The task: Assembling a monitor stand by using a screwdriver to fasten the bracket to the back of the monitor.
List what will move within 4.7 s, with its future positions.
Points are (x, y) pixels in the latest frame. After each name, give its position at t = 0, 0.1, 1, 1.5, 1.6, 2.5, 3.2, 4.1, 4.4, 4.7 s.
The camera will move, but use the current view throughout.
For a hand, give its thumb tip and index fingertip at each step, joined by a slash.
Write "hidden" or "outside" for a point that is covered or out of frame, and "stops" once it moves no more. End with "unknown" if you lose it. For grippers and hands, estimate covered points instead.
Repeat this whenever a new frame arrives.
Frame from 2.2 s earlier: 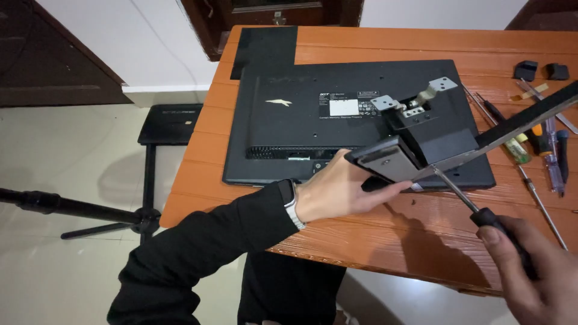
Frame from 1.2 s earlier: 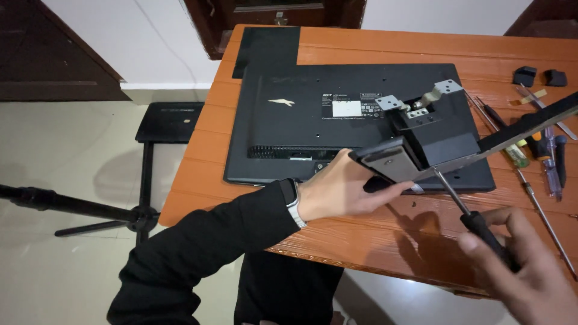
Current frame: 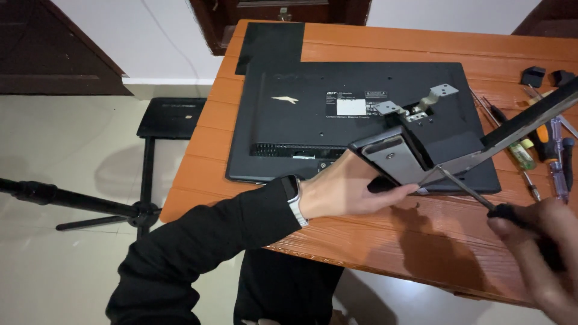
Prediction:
black-handled screwdriver: (501, 213) (500, 213) (490, 213) (491, 223) (492, 222) (486, 224) (481, 205) (481, 215) (480, 213) (484, 219)
left hand: (415, 187)/(414, 180) (414, 187)/(414, 178) (415, 186)/(420, 171) (415, 190)/(401, 191) (416, 190)/(407, 190) (418, 193)/(416, 190) (415, 189)/(420, 176) (414, 191)/(401, 185) (416, 192)/(402, 186) (416, 194)/(403, 189)
right hand: (497, 226)/(513, 231) (496, 221)/(513, 241) (476, 225)/(501, 203) (480, 224)/(492, 225) (480, 223)/(486, 228) (494, 201)/(465, 228) (482, 230)/(483, 193) (474, 230)/(484, 206) (478, 223)/(476, 211) (483, 216)/(459, 219)

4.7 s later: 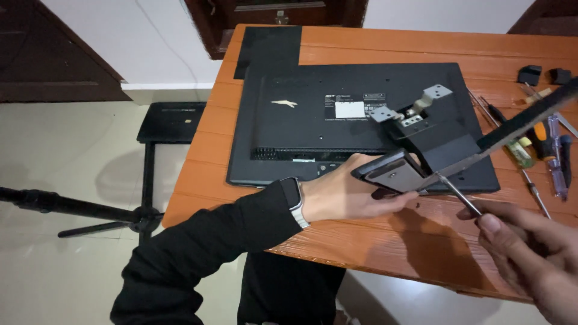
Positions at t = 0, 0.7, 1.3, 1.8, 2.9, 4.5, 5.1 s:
black-handled screwdriver: (482, 218) (498, 218) (483, 224) (486, 221) (498, 217) stops
left hand: (414, 196)/(402, 191) (414, 194)/(407, 198) (413, 196)/(420, 175) (411, 191)/(412, 177) (413, 191)/(396, 190) (414, 193)/(385, 195) (412, 193)/(394, 193)
right hand: (482, 216)/(458, 219) (488, 235)/(503, 218) (481, 242)/(500, 228) (487, 246)/(503, 216) (495, 232)/(514, 215) (501, 242)/(508, 226) (503, 237)/(511, 221)

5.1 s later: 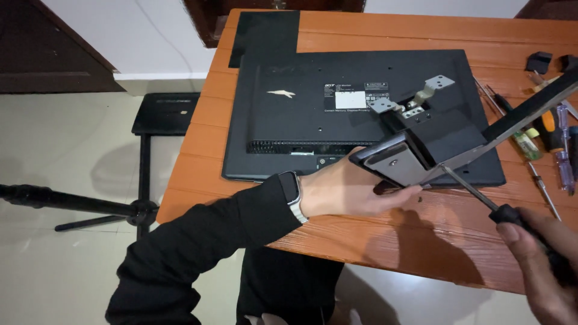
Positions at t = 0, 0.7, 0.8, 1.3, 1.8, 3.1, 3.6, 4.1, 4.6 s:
black-handled screwdriver: (504, 215) (491, 210) (487, 211) (492, 214) (492, 214) (491, 239) (426, 255) (428, 253) (439, 254)
left hand: (416, 188)/(397, 189) (420, 191)/(431, 172) (421, 193)/(430, 173) (419, 189)/(422, 174) (415, 189)/(421, 172) (421, 192)/(431, 173) (422, 190)/(424, 178) stops
right hand: (508, 233)/(516, 215) (493, 241)/(523, 224) (490, 238)/(503, 225) (490, 240)/(513, 212) (490, 237)/(512, 215) (493, 262)/(504, 256) (467, 253)/(463, 276) (472, 261)/(464, 287) (445, 250)/(464, 280)

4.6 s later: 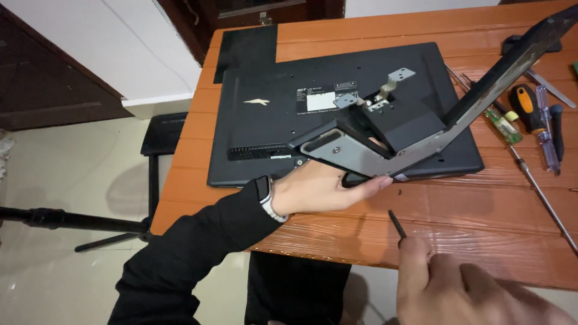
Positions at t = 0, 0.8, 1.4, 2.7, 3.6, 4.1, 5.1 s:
black-handled screwdriver: (405, 240) (513, 217) (469, 203) (464, 197) (469, 199) (470, 196) (465, 201)
left hand: (388, 179)/(391, 169) (384, 178)/(387, 165) (384, 178)/(383, 171) (385, 177)/(380, 173) (385, 180)/(380, 174) (384, 178)/(383, 177) (385, 182)/(383, 170)
right hand: (408, 236)/(432, 265) (521, 241)/(523, 222) (479, 236)/(489, 198) (474, 227)/(481, 192) (469, 222)/(483, 208) (491, 199)/(500, 223) (461, 226)/(479, 198)

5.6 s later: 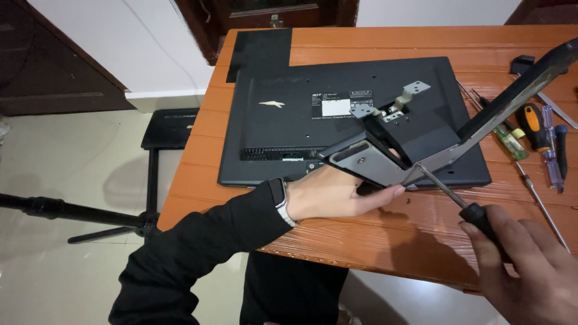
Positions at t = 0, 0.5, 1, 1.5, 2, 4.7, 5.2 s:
black-handled screwdriver: (472, 214) (479, 211) (479, 213) (469, 216) (471, 216) outside outside
left hand: (400, 187)/(393, 187) (399, 193)/(396, 181) (402, 191)/(398, 188) (400, 188)/(392, 186) (400, 187)/(402, 176) (412, 185)/(409, 176) (408, 184)/(402, 179)
right hand: (470, 235)/(492, 214) (479, 219)/(471, 231) (479, 238)/(498, 233) (464, 239)/(482, 214) (470, 233)/(486, 213) outside outside

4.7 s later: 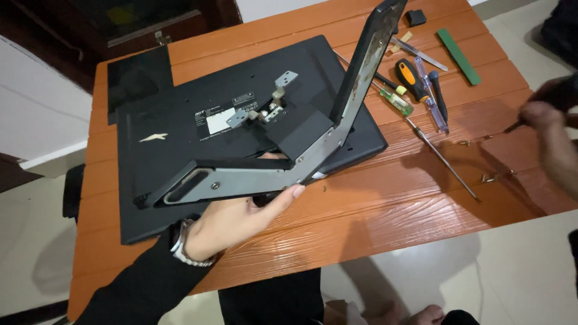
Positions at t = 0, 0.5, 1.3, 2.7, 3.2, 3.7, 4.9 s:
black-handled screwdriver: (533, 113) (510, 107) (504, 106) (530, 108) (499, 116) (435, 131) (361, 158)
left hand: (300, 186)/(301, 175) (299, 185)/(297, 179) (300, 186)/(297, 180) (299, 185)/(297, 180) (293, 188)/(286, 196) (289, 191)/(295, 181) (288, 192)/(293, 175)
right hand: (532, 104)/(536, 104) (495, 105)/(501, 111) (484, 111)/(501, 115) (535, 139)/(529, 123) unknown

